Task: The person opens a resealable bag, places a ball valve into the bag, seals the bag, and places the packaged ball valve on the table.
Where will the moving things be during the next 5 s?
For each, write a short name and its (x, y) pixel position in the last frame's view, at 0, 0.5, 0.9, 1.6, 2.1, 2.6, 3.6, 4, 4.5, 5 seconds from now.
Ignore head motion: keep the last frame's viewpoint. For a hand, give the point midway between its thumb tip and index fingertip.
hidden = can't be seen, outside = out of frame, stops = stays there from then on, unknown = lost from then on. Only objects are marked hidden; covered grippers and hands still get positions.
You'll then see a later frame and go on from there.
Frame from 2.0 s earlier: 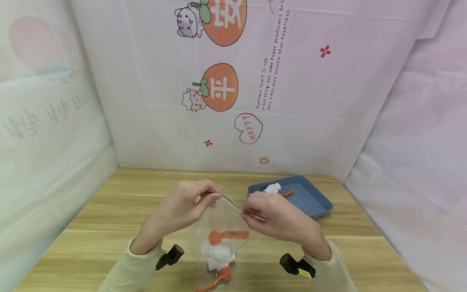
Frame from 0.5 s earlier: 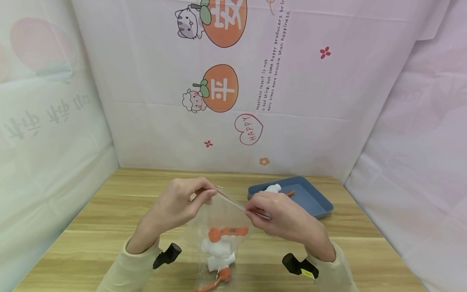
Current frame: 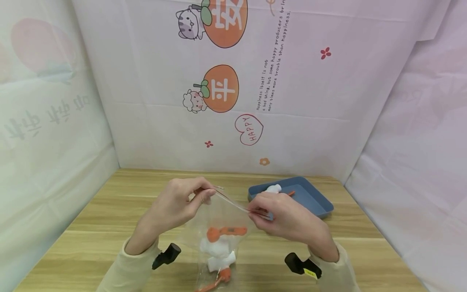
clear zip bag containing a ball valve: (221, 229) (221, 227) (222, 225) (221, 225) (220, 225) (221, 224) (233, 220) (246, 236) (259, 261) (280, 282)
left hand: (219, 196) (216, 194) (215, 193) (211, 191) (208, 189) (206, 189) (210, 192) (220, 214) (231, 245) (248, 272)
right hand: (257, 218) (258, 217) (259, 216) (261, 215) (265, 215) (266, 215) (274, 199) (283, 213) (301, 240) (322, 265)

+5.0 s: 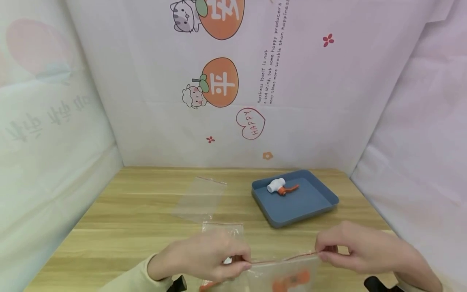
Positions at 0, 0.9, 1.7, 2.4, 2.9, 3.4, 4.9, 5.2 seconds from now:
clear zip bag containing a ball valve: (283, 278) (267, 257) (263, 255) stops
empty clear zip bag: (200, 199) (200, 199) (200, 199) (200, 199) (200, 199) (197, 194) (190, 186) hidden
left hand: (251, 268) (242, 223) (233, 219) (208, 201) (197, 196) (191, 194) (207, 185) (209, 187)
right hand: (327, 260) (293, 221) (270, 220) (259, 213) (269, 195) (262, 190) (256, 187) (257, 180)

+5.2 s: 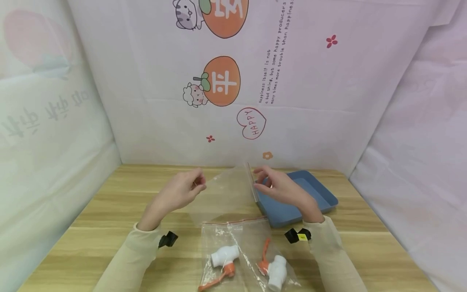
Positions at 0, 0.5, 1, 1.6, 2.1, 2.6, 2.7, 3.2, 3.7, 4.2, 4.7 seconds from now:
empty clear zip bag: (223, 194) (228, 194) (237, 197) (241, 189) (232, 202) (235, 204) (235, 205) (235, 202) (229, 201) (222, 199) (227, 206)
left hand: (210, 187) (212, 187) (207, 180) (241, 204) (245, 215) (247, 223) (248, 224) (246, 220) (242, 219) (244, 214) (241, 214)
right hand: (258, 181) (263, 193) (276, 200) (260, 197) (246, 219) (247, 230) (247, 230) (247, 228) (250, 223) (247, 221) (251, 216)

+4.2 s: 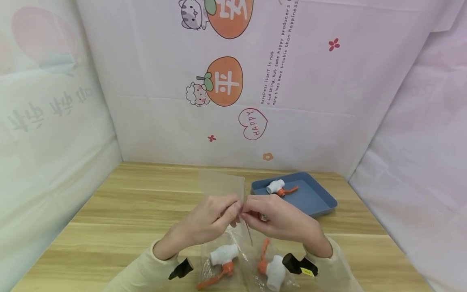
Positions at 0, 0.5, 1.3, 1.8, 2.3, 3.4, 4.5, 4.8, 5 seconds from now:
empty clear zip bag: (228, 192) (233, 199) (238, 210) (243, 212) (243, 213) (244, 211) (239, 199) (241, 195) (242, 192)
left hand: (245, 212) (243, 212) (244, 219) (245, 223) (242, 224) (233, 226) (216, 212) (226, 207) (228, 204)
right hand: (248, 219) (252, 214) (254, 217) (261, 211) (260, 217) (268, 194) (273, 188) (275, 184) (274, 180)

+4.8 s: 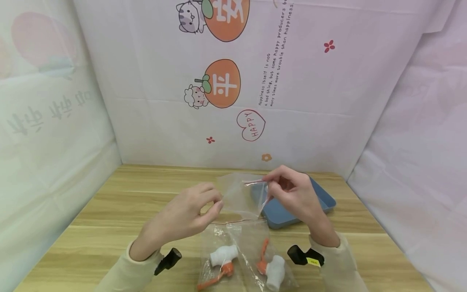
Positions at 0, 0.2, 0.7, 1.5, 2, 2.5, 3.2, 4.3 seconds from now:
empty clear zip bag: (240, 195) (241, 193) (240, 190) (236, 190) (235, 196) (234, 199) (229, 203) (226, 205)
left hand: (225, 207) (226, 204) (236, 207) (240, 198) (236, 194) (238, 198) (239, 201) (242, 200)
right hand: (273, 183) (272, 180) (276, 176) (269, 180) (263, 185) (263, 185) (257, 189) (262, 182)

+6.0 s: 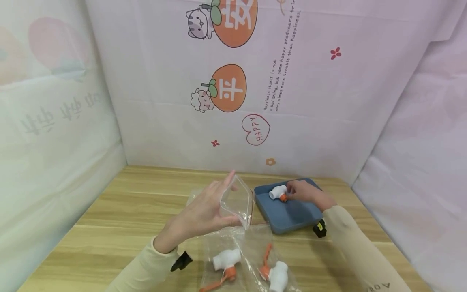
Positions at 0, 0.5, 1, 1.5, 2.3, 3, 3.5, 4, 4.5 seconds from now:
white ball valve with orange handle: (280, 194) (280, 193) (280, 194) (280, 194) (280, 194) (284, 194) (286, 198) (286, 201) (288, 208)

